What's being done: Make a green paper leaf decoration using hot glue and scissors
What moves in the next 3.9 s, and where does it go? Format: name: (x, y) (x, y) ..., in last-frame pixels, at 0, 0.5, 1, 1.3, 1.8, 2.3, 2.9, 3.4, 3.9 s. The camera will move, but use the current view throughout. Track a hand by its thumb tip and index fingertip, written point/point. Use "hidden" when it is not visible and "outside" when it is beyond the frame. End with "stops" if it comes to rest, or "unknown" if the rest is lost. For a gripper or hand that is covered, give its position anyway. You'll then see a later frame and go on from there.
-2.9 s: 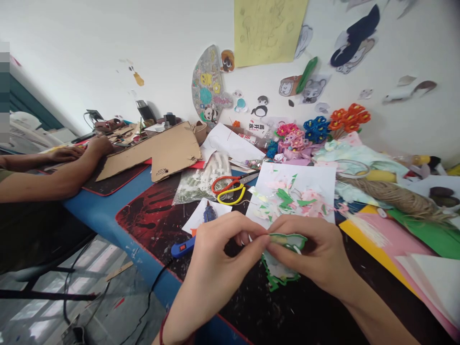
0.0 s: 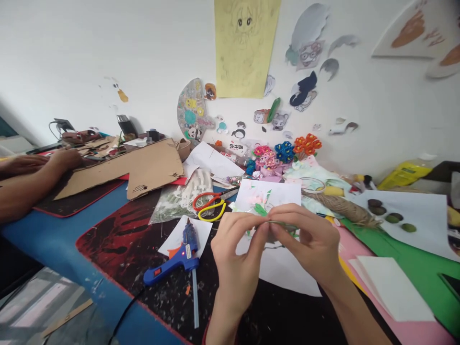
green paper leaf decoration: (275, 233) (265, 235) (265, 238) (261, 236) (257, 234) stops
left hand: (264, 225)/(270, 224) (258, 221)/(264, 222) (257, 219)/(260, 224) (257, 222)/(256, 226) (254, 221)/(257, 222) (257, 223)/(250, 215) (254, 223)/(251, 221) (253, 221)/(252, 223) (248, 219)/(247, 219)
right hand: (271, 225)/(268, 227) (269, 224)/(265, 228) (264, 217)/(265, 226) (262, 220)/(262, 226) (262, 225)/(265, 234) (265, 221)/(267, 230) (261, 224)/(260, 228) stops

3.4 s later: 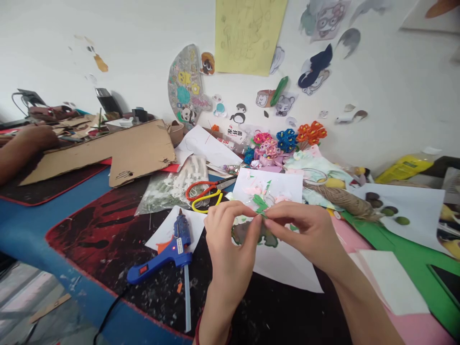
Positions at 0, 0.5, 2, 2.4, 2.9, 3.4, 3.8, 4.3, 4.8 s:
green paper leaf decoration: (254, 231) (257, 230) (278, 187) (279, 189) (278, 188) (273, 186) (269, 191) stops
left hand: (256, 216)/(255, 218) (250, 213)/(250, 214) (285, 199)/(273, 211) (277, 200)/(270, 222) (281, 206)/(276, 216) (275, 203)/(264, 203) (272, 202)/(266, 207) (276, 205)/(253, 187) (273, 208)/(256, 189)
right hand: (265, 220)/(263, 225) (265, 219)/(264, 223) (296, 201)/(283, 225) (290, 210)/(289, 224) (290, 207)/(291, 220) (288, 205)/(286, 213) (287, 212)/(284, 219) (284, 213)/(281, 220) (286, 211)/(283, 215)

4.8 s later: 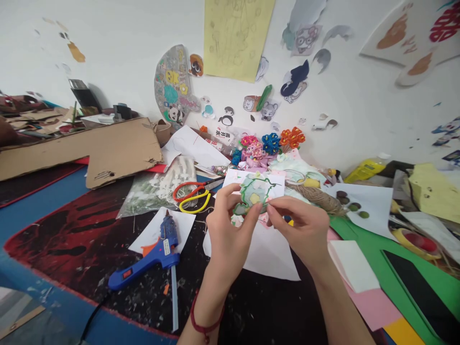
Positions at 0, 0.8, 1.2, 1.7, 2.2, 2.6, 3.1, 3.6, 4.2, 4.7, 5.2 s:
green paper leaf decoration: (254, 193) (254, 193) (256, 194) (266, 200) (272, 206) (259, 207) (264, 211) (264, 210) (265, 210) (270, 211) (274, 213)
left hand: (257, 205)/(242, 188) (258, 205)/(245, 189) (257, 203)/(245, 189) (252, 199)/(246, 191) (257, 205)/(254, 204) (254, 202)/(254, 193) (252, 205)/(248, 200) (253, 205)/(249, 207) (249, 202)/(248, 209) (253, 206)/(255, 212) (258, 210)/(262, 218)

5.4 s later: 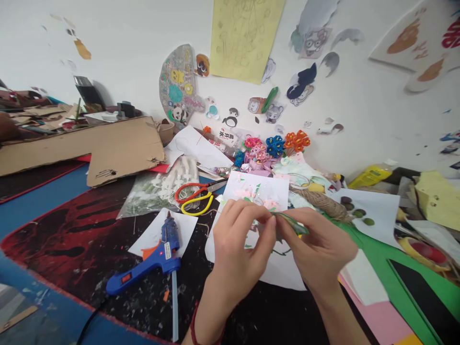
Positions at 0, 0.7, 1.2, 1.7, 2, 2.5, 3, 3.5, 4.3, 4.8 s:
left hand: (270, 218)/(274, 228) (272, 221)/(276, 229) (270, 217)/(273, 222) (274, 221)/(277, 228) (273, 217)/(275, 223) (270, 215)/(274, 224) (276, 220)/(281, 229) (275, 220)/(277, 222) (273, 220)/(280, 227) (267, 214)/(275, 217)

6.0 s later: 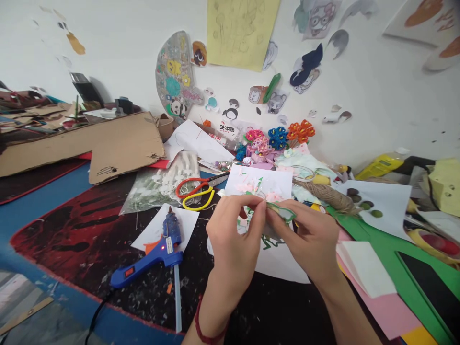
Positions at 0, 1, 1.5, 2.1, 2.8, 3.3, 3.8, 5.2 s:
left hand: (259, 203)/(263, 207) (265, 206)/(269, 212) (267, 207)/(271, 213) stops
right hand: (268, 213)/(264, 218) (273, 210)/(265, 212) (275, 210)/(265, 213) stops

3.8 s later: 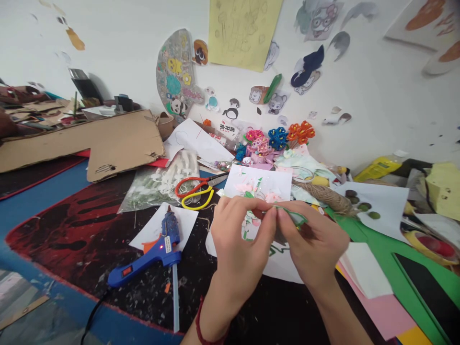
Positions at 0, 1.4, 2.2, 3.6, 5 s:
green paper leaf decoration: (286, 217) (286, 217) (289, 216) (284, 222) (279, 232)
left hand: (270, 208)/(272, 213) (269, 207)/(272, 215) (270, 208)/(272, 212) (268, 208)/(267, 215) (264, 235)/(266, 239)
right hand: (280, 209)/(269, 210) (278, 210)/(272, 214) (282, 209)/(273, 214) (278, 209)/(275, 217) (264, 221)/(265, 226)

